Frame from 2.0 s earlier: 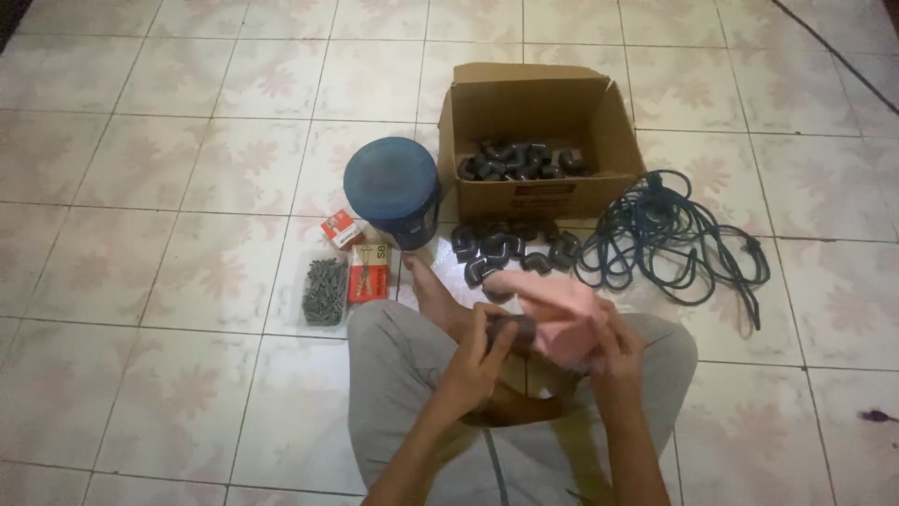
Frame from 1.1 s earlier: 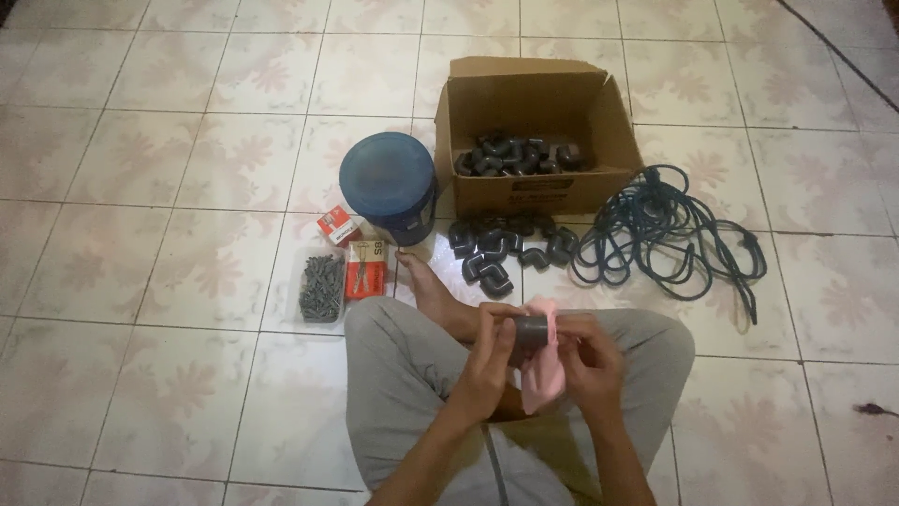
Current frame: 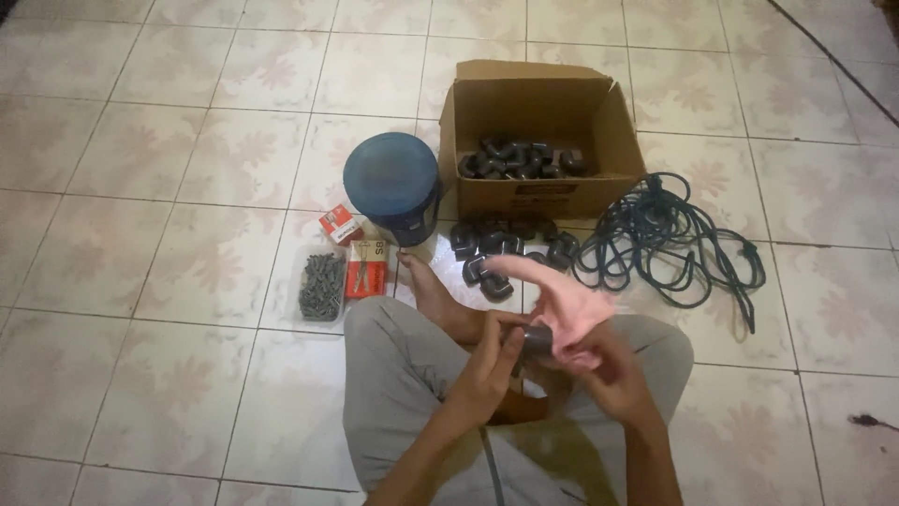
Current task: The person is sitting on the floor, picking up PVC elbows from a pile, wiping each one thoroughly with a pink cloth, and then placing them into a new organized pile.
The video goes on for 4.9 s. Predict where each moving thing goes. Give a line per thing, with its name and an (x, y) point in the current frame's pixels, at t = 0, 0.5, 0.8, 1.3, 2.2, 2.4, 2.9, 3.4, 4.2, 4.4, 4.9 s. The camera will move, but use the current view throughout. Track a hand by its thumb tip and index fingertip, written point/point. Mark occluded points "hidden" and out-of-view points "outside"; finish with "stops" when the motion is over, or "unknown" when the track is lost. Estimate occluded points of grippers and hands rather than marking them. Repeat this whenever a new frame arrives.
pink cloth: (570, 306) (541, 344) (545, 374) (542, 390) (539, 326) (537, 374) (566, 399) (560, 404) stops
dark gray PVC elbow: (531, 344) (517, 348) (523, 355) (518, 347) (527, 317) (527, 330) (508, 312) (525, 308) (530, 314) (534, 312) (535, 242)
left hand: (517, 336)/(528, 324) (516, 338)/(523, 325) (522, 346)/(535, 327) (511, 332)/(522, 311) (536, 340)/(522, 311) (514, 347)/(524, 315) (509, 318)/(489, 284) (510, 320)/(512, 285) (519, 315)/(525, 281) (523, 311)/(523, 278) (507, 247)/(519, 222)
right hand: (571, 371)/(571, 355) (537, 357)/(539, 325) (538, 352)/(536, 333) (535, 354)/(539, 318) (558, 332)/(554, 314) (545, 341)/(543, 330) (578, 347)/(578, 316) (537, 332)/(542, 302) (511, 345)/(542, 297) (514, 340)/(544, 296) (514, 268)/(541, 220)

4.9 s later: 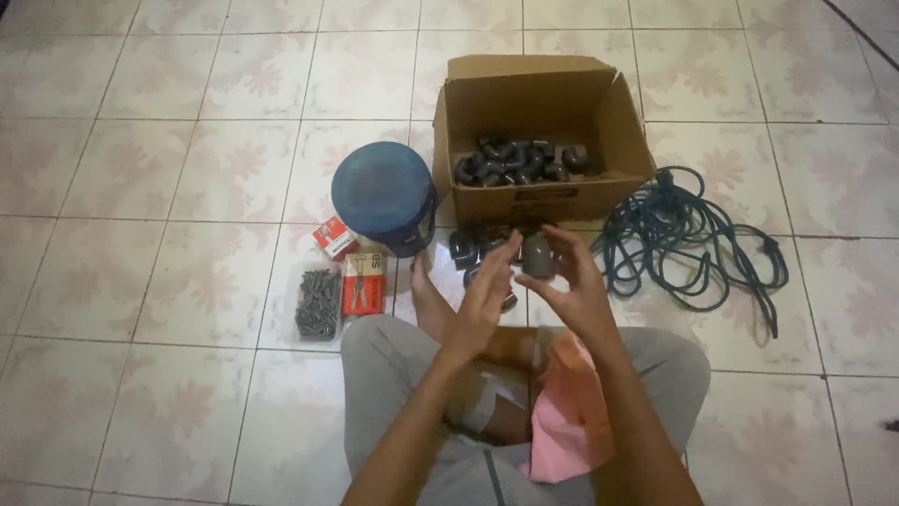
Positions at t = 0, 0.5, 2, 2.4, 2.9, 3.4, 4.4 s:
pink cloth: (569, 415) (569, 415) (569, 415) (567, 421) (553, 418) (575, 398) (581, 383)
dark gray PVC elbow: (537, 256) (527, 175) hidden hidden hidden hidden hidden
dark gray PVC elbow: (540, 266) (540, 266) (524, 299) (502, 331) (504, 343) (533, 357) (556, 389)
left hand: (505, 268)/(519, 236) (498, 205)/(499, 187) (527, 307)/(513, 273) (505, 346)/(494, 309) (512, 362)/(506, 318) (540, 377)/(529, 336) (565, 420)/(534, 391)
right hand: (514, 284)/(543, 233) (519, 194)/(535, 163) (522, 330)/(537, 278) (561, 398)/(558, 366) (571, 388)/(564, 363) (587, 383)/(576, 376) (593, 369)/(600, 338)

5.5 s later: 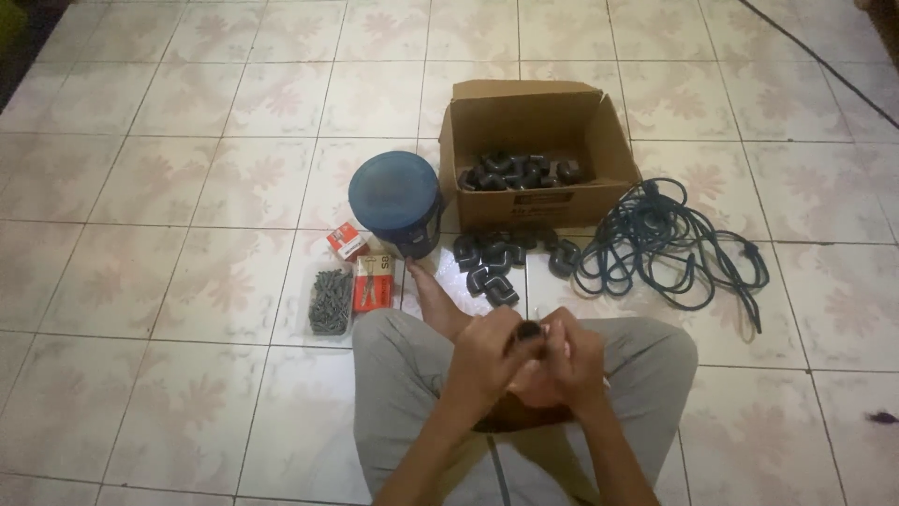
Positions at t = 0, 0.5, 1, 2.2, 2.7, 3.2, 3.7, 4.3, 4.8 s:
pink cloth: (537, 377) (528, 391) (558, 359) (538, 374) (544, 356) (529, 390) (541, 393) (540, 399) (549, 384)
dark gray PVC elbow: (528, 335) (543, 343) (533, 353) (543, 340) (516, 335) (513, 341) (533, 344) (537, 348) (539, 339)
left hand: (544, 339)/(519, 342) (538, 344)/(539, 310) (525, 332)/(544, 371) (533, 357)/(539, 311) (510, 339)/(528, 326) (494, 319)/(520, 305) (502, 361)/(532, 320) (498, 347)/(527, 309) (511, 349)/(536, 342)
right hand: (553, 329)/(542, 335) (575, 316)/(552, 337) (550, 330)/(552, 336) (572, 332)/(558, 335) (540, 344)/(538, 325) (525, 367)/(516, 348) (547, 374)/(537, 352) (552, 387)/(543, 373) (561, 358)/(553, 336)

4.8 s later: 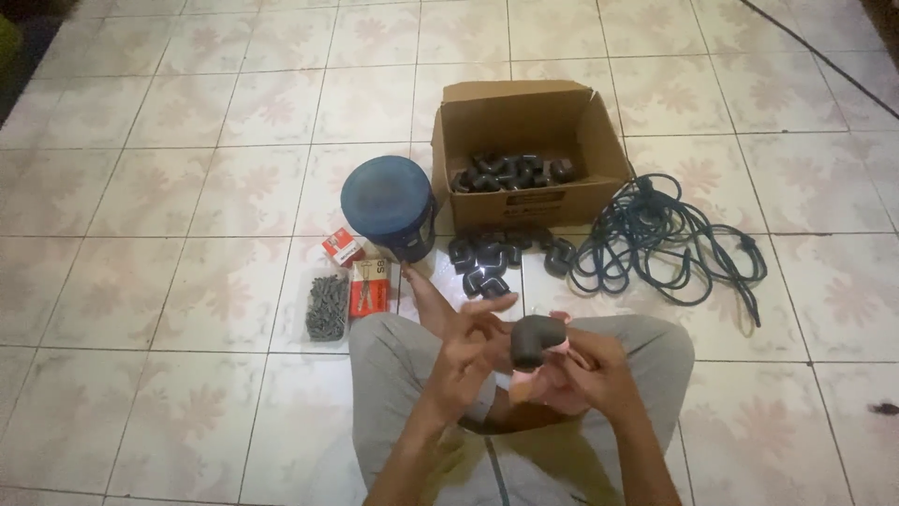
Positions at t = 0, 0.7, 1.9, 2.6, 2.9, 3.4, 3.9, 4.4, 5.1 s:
left hand: (503, 350)/(528, 342) (503, 344)/(518, 351) (506, 330)/(528, 318) (507, 338)/(530, 314) (512, 340)/(516, 353) (531, 351)/(541, 316) (497, 332)/(515, 276) (523, 344)/(529, 317) (543, 368)/(542, 325)
right hand: (557, 357)/(548, 336) (549, 365)/(547, 354) (548, 372)/(550, 356) (550, 364)/(545, 344) (546, 365)/(544, 353) (548, 359)/(564, 343) (532, 363)/(537, 333) (545, 363)/(553, 348) (565, 349)/(568, 353)

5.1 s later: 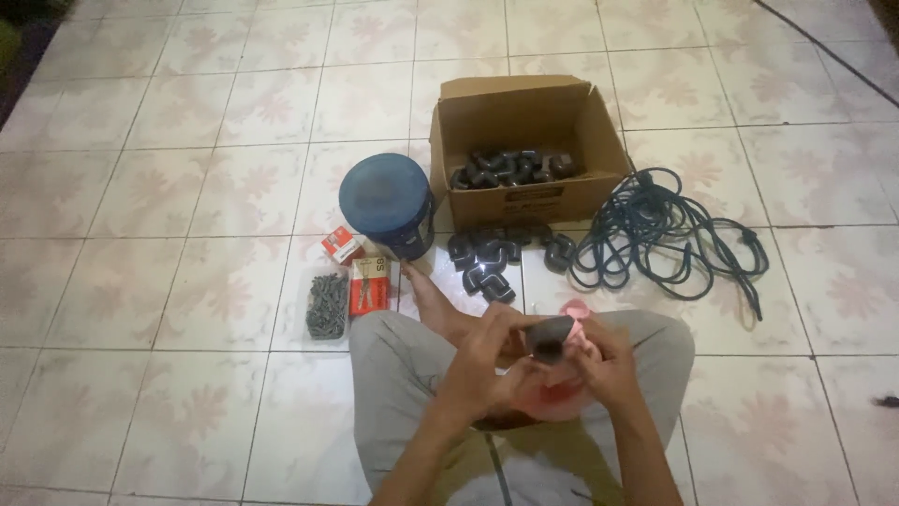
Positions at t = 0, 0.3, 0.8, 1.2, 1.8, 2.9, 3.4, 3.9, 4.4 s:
pink cloth: (555, 379) (545, 372) (565, 363) (557, 329) (546, 395) (579, 349) (553, 381) (579, 357) (525, 415)
dark gray PVC elbow: (548, 337) (522, 342) (510, 320) (516, 319) (526, 332) (550, 353) (522, 328) (546, 339) (556, 351)
left hand: (542, 366)/(540, 323) (506, 319)/(514, 346) (527, 336)/(489, 275) (540, 342)/(528, 311) (530, 353)/(528, 312) (552, 395)/(564, 337) (540, 346)/(532, 309) (550, 365)/(538, 322) (544, 359)/(557, 339)
right hand: (564, 347)/(567, 350) (544, 375)/(553, 375) (573, 342)/(558, 337) (572, 350)/(561, 340) (597, 363)/(577, 345) (577, 307)/(599, 300) (548, 341)/(536, 304) (577, 338)/(574, 332) (571, 322)/(550, 331)

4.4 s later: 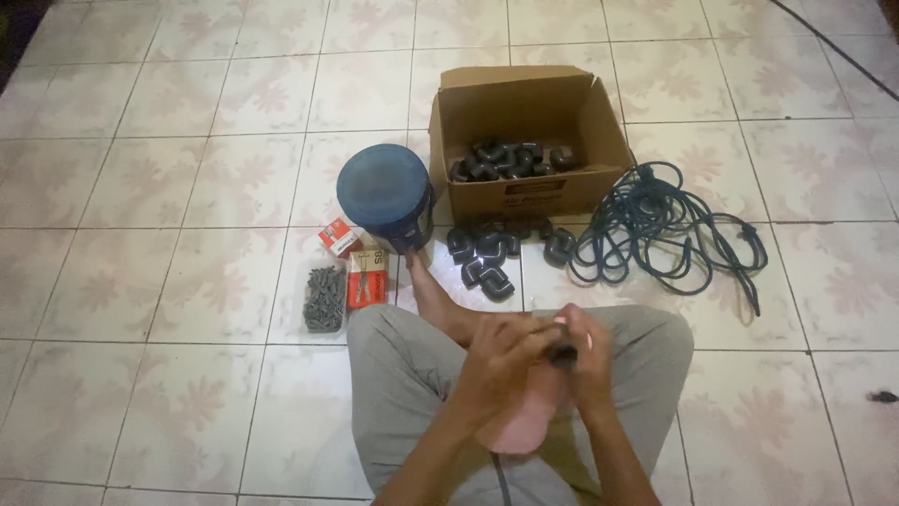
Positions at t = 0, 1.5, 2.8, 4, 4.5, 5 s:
pink cloth: (527, 410) (538, 378) (536, 348) (543, 383) (532, 402) (549, 376)
dark gray PVC elbow: (559, 347) (539, 327) (516, 332) (540, 343) (542, 352) (526, 353)
left hand: (547, 355)/(561, 335) (523, 349)/(543, 308) (528, 343)/(527, 311) (536, 348)/(536, 339) (540, 355)/(556, 337) (535, 356)/(534, 341)
right hand: (574, 318)/(553, 327) (556, 327)/(550, 335) (524, 345)/(527, 305) (568, 332)/(554, 337) (568, 322)/(551, 338) (557, 335)/(551, 346)

